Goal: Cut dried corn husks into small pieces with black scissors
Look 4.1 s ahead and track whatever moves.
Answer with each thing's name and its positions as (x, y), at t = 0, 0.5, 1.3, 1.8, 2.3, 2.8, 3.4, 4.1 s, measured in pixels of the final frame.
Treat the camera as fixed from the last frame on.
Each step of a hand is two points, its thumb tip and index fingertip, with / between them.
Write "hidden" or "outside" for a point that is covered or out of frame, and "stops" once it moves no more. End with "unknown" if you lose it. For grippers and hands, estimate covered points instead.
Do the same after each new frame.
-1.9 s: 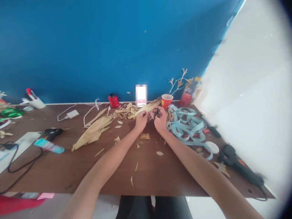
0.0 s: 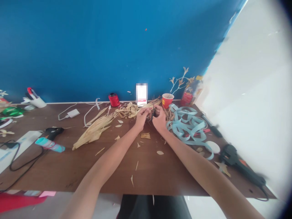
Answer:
left hand: (149, 109)/(151, 109) (151, 111)/(153, 111) (151, 113)/(154, 113) (150, 114)/(153, 114) (149, 113)/(153, 113) (148, 111)/(150, 111) (152, 114)/(152, 113) (152, 113)/(154, 116)
right hand: (151, 114)/(153, 107) (155, 114)/(156, 108) (154, 114)/(156, 109) (155, 115)/(157, 109) (154, 115)/(155, 109) (155, 114)/(158, 108) (158, 113)/(161, 107) (155, 113)/(158, 107)

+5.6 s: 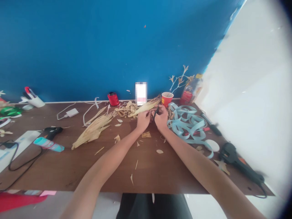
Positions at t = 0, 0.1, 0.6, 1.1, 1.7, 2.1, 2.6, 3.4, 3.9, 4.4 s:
left hand: (151, 112)/(151, 119) (150, 112)/(151, 118) (150, 109)/(151, 110) (150, 112)/(151, 115) (149, 111)/(149, 116) (150, 111)/(149, 116) (151, 109)/(149, 117) (151, 110)/(150, 116) (150, 109)/(149, 116) (149, 111)/(146, 116)

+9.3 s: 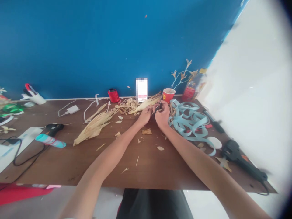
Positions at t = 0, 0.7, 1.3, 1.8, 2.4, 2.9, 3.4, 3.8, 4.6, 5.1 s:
left hand: (154, 106)/(156, 109) (154, 108)/(154, 111) (152, 107)/(152, 110) (152, 110)/(153, 112) (150, 109)/(151, 113) (153, 108)/(153, 111) (152, 108)/(152, 114) (152, 109)/(153, 112) (151, 106)/(152, 111) (152, 107)/(152, 108)

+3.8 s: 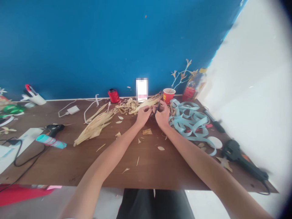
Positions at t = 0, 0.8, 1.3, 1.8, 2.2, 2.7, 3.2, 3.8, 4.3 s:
small corn husk piece: (154, 108) (153, 109) (154, 108) (151, 106) (145, 106) (151, 106) (152, 108) stops
left hand: (152, 109)/(153, 112) (151, 106)/(152, 111) (152, 107)/(152, 108) (151, 106)/(146, 101) (147, 104)/(146, 104) (151, 106)/(151, 106) (152, 106)/(152, 107) stops
right hand: (154, 109)/(157, 100) (153, 108)/(156, 101) (154, 107)/(158, 101) (154, 108)/(157, 102) (151, 110)/(152, 107) (152, 109)/(154, 104) stops

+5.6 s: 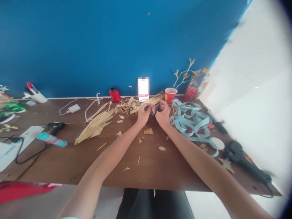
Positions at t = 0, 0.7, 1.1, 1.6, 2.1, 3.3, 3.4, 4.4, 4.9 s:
left hand: (152, 105)/(154, 106) (153, 107)/(154, 108) (152, 106)/(153, 106) (153, 107)/(154, 108) (152, 106)/(154, 107) (155, 110)/(158, 107) (155, 110)/(158, 107) (155, 108)/(154, 112) (154, 109)/(154, 114)

